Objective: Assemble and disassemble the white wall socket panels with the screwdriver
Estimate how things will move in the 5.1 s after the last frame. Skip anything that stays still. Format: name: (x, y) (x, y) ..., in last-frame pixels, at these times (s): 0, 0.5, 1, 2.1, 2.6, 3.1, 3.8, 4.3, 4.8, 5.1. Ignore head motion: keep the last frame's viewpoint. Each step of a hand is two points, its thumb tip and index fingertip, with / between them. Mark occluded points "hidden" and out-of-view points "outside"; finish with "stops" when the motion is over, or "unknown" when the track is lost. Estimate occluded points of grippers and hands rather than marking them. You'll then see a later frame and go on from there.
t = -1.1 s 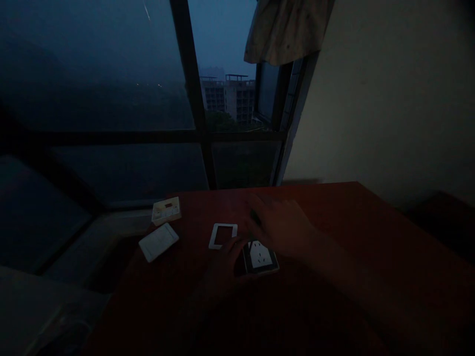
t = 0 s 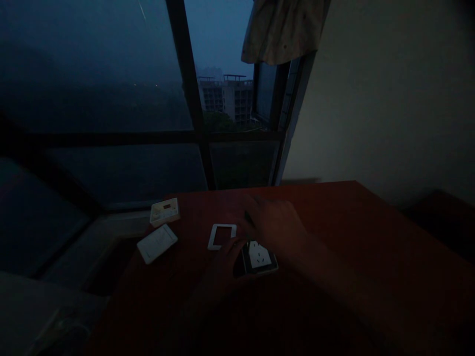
right hand: (243, 219)/(244, 209) (241, 218)/(237, 207) (245, 227)/(233, 206) (251, 220)/(244, 206) (249, 223)/(239, 204) (249, 225)/(238, 202) (244, 222)/(242, 205) (247, 219)/(249, 207) (249, 229)/(239, 208) (242, 224)/(255, 214)

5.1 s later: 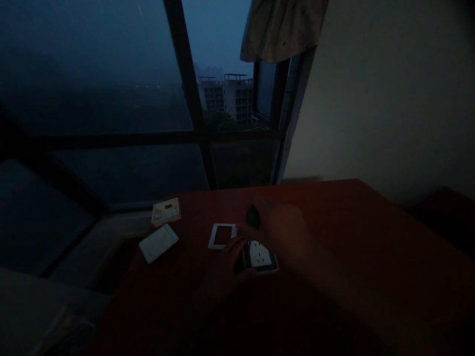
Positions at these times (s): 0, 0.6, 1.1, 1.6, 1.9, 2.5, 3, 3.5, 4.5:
green-handled screwdriver: (252, 222) (254, 221) (250, 227) (253, 224) (273, 214) (277, 227) (276, 229) (284, 232) (280, 234)
white socket cover frame: (223, 236) (223, 236) (223, 236) (223, 236) (223, 236) (223, 236) (220, 236) (245, 235) (264, 248)
left hand: (252, 271)/(248, 240) (253, 271)/(249, 240) (253, 272)/(251, 240) (253, 273)/(248, 239) (254, 277)/(249, 240) (246, 274)/(240, 238) (225, 249)/(230, 247) (249, 255)/(254, 252) (254, 270)/(249, 234)
right hand: (242, 223)/(254, 213) (247, 218)/(253, 210) (252, 234)/(245, 221) (242, 227)/(254, 217) (280, 202)/(286, 205) (281, 232)/(274, 238) (279, 237)/(275, 241) (278, 241)/(274, 241) (276, 246)/(274, 250)

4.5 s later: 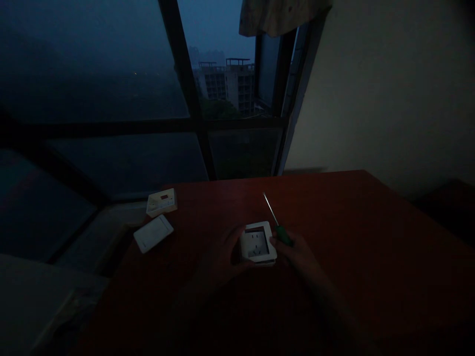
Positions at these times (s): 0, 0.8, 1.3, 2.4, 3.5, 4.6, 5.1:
green-handled screwdriver: (278, 226) (270, 233) (271, 231) (271, 234) (339, 209) (268, 223) (268, 226)
white wall socket unit: (258, 246) (257, 247) (257, 248) (257, 246) (316, 215) stops
white socket cover frame: (258, 242) (257, 246) (257, 247) (256, 245) (317, 214) stops
left hand: (250, 262)/(246, 225) (250, 266)/(246, 231) (252, 267)/(247, 232) (251, 266)/(245, 230) (319, 233)/(309, 205) unknown
right hand: (273, 238)/(271, 242) (270, 241)/(266, 228) (270, 240)/(266, 229) (270, 242)/(269, 233) (329, 215)/(330, 224) (267, 234)/(264, 233) (267, 236)/(264, 234)

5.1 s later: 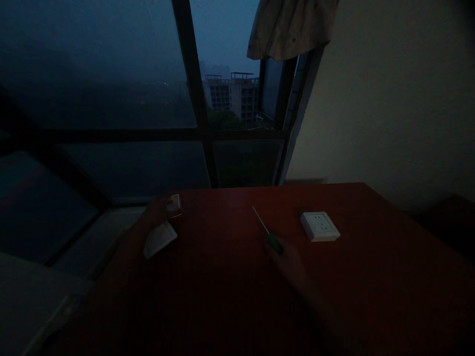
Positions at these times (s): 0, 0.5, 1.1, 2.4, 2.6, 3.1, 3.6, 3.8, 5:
green-handled screwdriver: (269, 235) (271, 233) (266, 239) (266, 239) (267, 239) (271, 235) (278, 232) (277, 245) (269, 305)
white mounting back box: (171, 207) (248, 235) (254, 254) (254, 255) (256, 255) (259, 252) stops
switch panel with dark base: (160, 239) (160, 239) (160, 239) (161, 235) (160, 235) (169, 232) (227, 258) (228, 259) (232, 261)
white switch cover frame: (160, 239) (160, 239) (160, 239) (161, 235) (160, 236) (169, 232) (227, 258) (227, 259) (232, 260)
left hand: (182, 210)/(178, 194) (261, 253)/(252, 224) (258, 277)/(256, 238) (172, 235)/(167, 216) (167, 241)/(164, 218) (176, 238)/(171, 216) (228, 271)/(226, 240) (229, 272)/(227, 239) (235, 277)/(232, 242)
right hand: (269, 245)/(265, 243) (270, 242)/(267, 242) (269, 253)/(263, 234) (267, 249)/(265, 236) (269, 249)/(266, 236) (273, 247)/(270, 235) (280, 243)/(279, 235) (282, 259)/(281, 249) (278, 326)/(272, 305)

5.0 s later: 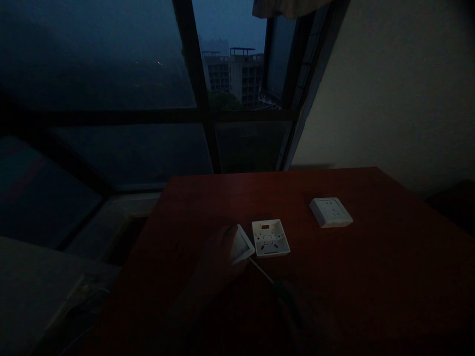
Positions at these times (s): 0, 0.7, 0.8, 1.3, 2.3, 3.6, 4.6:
green-handled screwdriver: (276, 286) (271, 285) (272, 283) (279, 280) (284, 263) (283, 274) (277, 267)
switch panel with dark base: (239, 246) (237, 252) (237, 252) (237, 252) (238, 257) (236, 254) (235, 258)
white switch cover frame: (239, 245) (221, 218) (220, 215) (223, 220) stops
white switch rocker: hidden (243, 248) (243, 248) (243, 248) (242, 256) (240, 252) (228, 223)
left hand: (242, 261)/(238, 228) (224, 230)/(223, 205) (223, 227)/(225, 203) (229, 236)/(227, 215) (241, 274)/(242, 239) (241, 270)/(242, 238) (231, 275)/(231, 236)
right hand: (285, 305)/(278, 286) (281, 301)/(276, 286) (283, 298)/(278, 284) (290, 295)/(283, 281) (301, 271)/(287, 270) (290, 272)/(293, 292) (289, 275)/(279, 270)

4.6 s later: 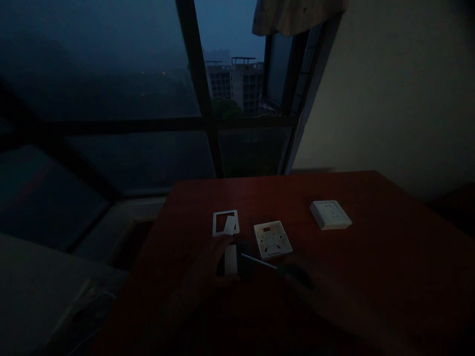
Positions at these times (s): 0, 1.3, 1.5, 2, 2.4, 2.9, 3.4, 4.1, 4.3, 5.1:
green-handled screwdriver: (278, 268) (278, 267) (277, 274) (279, 279) (280, 277) (299, 239) (290, 231) stops
switch panel with dark base: (238, 260) (243, 256) (242, 256) (241, 259) (241, 259) (240, 261) (240, 247) (267, 241) stops
white switch rocker: (231, 259) (236, 256) (235, 257) (221, 224) (212, 222) stops
left hand: (234, 277)/(234, 239) (240, 271)/(240, 241) (240, 271)/(239, 241) (224, 233)/(226, 214) (224, 241)/(231, 222) (234, 281)/(244, 246) (242, 262)/(241, 230) (269, 259)/(269, 227) stops
right hand: (290, 276)/(281, 271) (283, 262)/(282, 276) (284, 272)/(283, 286) (288, 281)/(280, 279) (291, 283)/(282, 281) (298, 248)/(296, 246) (287, 240)/(285, 240) (287, 243)/(283, 243) stops

